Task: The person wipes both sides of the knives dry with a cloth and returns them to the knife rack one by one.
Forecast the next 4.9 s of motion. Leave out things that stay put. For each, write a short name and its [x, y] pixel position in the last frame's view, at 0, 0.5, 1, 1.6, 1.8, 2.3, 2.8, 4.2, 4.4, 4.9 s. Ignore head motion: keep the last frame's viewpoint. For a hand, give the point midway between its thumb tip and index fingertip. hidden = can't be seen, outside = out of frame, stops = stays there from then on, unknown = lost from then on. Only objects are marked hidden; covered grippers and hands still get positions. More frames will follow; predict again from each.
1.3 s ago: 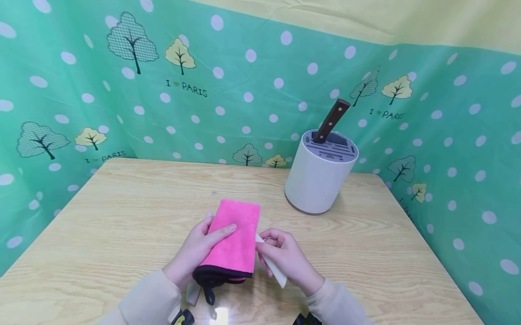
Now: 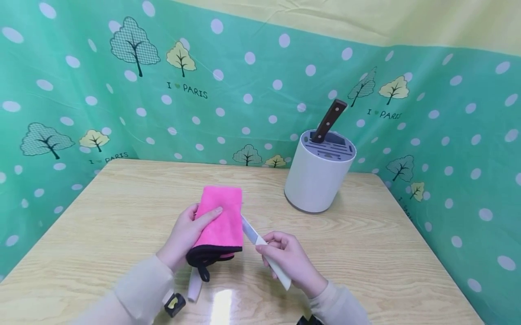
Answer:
pink cloth with black trim: [218, 225] [210, 221] [220, 225] [230, 234] [232, 237] [234, 241] [232, 239] [218, 228] [215, 226] [220, 228]
left hand: [213, 208] [203, 204] [212, 207] [227, 216] [230, 217] [232, 222] [229, 220] [210, 211] [207, 210] [213, 212]

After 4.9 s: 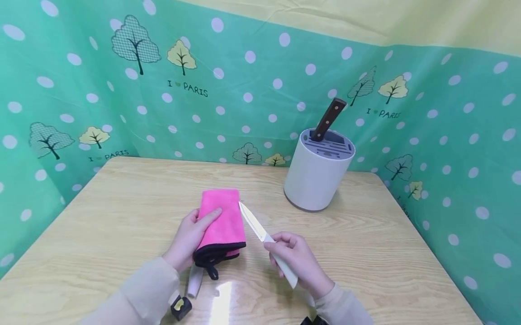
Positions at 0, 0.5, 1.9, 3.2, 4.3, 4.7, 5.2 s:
pink cloth with black trim: [221, 226] [229, 230] [238, 240] [234, 238] [225, 231] [221, 227] [222, 228]
left hand: [214, 209] [224, 213] [234, 221] [229, 218] [219, 213] [215, 210] [216, 211]
right hand: [262, 247] [260, 242] [258, 237] [261, 240] [264, 249] stops

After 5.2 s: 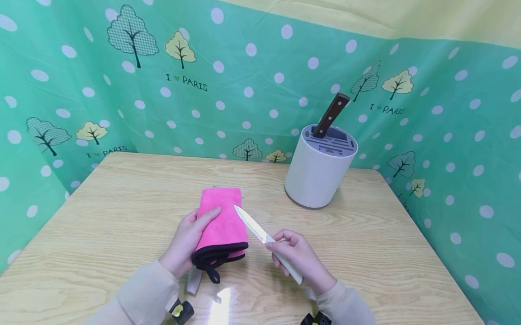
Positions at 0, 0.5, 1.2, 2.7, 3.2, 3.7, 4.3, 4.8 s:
pink cloth with black trim: [221, 227] [221, 227] [224, 230] [234, 240] [237, 244] [236, 244] [233, 234] [233, 227]
white-handled paring knife: [269, 241] [269, 240] [269, 238] [265, 231] [264, 230] [263, 229] [270, 220] [267, 219]
left hand: [215, 209] [216, 210] [219, 213] [230, 220] [235, 224] [235, 222] [228, 214] [227, 210]
right hand: [265, 248] [265, 248] [265, 245] [261, 237] [260, 236] [259, 235] [267, 222] [265, 221]

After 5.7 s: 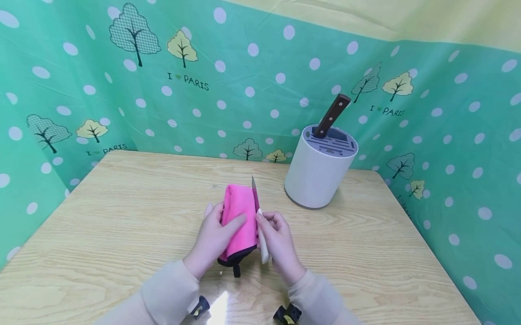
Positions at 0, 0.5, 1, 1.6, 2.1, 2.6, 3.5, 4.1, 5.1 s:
pink cloth with black trim: [239, 224] [238, 224] [237, 223] [239, 226] [241, 230] [244, 237] [244, 242] [240, 238] [235, 230]
white-handled paring knife: [260, 215] [256, 215] [255, 216] [256, 215] [259, 211] [263, 205] [267, 205] [260, 211] [254, 219]
left hand: [238, 209] [238, 209] [238, 210] [240, 214] [241, 218] [243, 223] [246, 228] [240, 223] [236, 215]
right hand: [254, 217] [252, 218] [251, 221] [252, 219] [256, 214] [260, 210] [264, 209] [256, 216] [248, 226]

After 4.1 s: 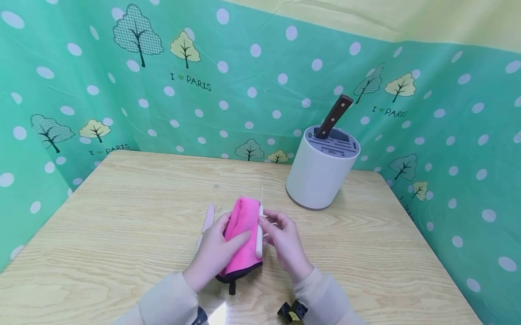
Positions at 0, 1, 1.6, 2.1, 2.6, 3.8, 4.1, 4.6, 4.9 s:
pink cloth with black trim: [242, 238] [237, 230] [237, 230] [237, 229] [236, 229] [237, 231] stops
left hand: [242, 223] [238, 215] [237, 215] [235, 215] [234, 215] [235, 217] [236, 218] [240, 219] [240, 219]
right hand: [258, 216] [250, 226] [256, 225] [260, 224] [257, 223] stops

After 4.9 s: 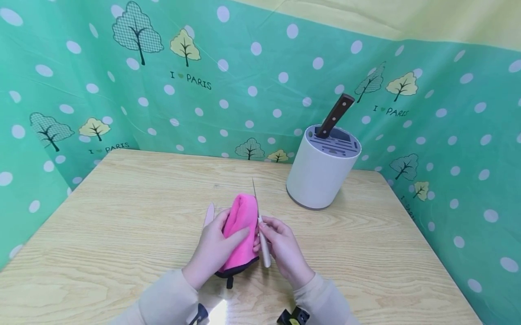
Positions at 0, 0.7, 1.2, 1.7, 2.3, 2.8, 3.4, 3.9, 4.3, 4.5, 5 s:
pink cloth with black trim: [239, 234] [241, 235] [242, 236] [247, 244] [252, 253] [251, 250] [249, 246] [248, 245] stops
white-handled paring knife: [260, 219] [259, 217] [261, 216] [268, 210] [273, 208] [273, 208] [273, 206] [272, 207] [274, 206] [276, 205] [287, 200]
left hand: [240, 219] [242, 220] [243, 222] [248, 230] [256, 237] [254, 235] [249, 231] [247, 229] [245, 228] stops
right hand: [254, 222] [255, 222] [257, 220] [263, 215] [270, 211] [271, 211] [270, 209] [269, 209] [270, 208] [272, 208] [283, 202]

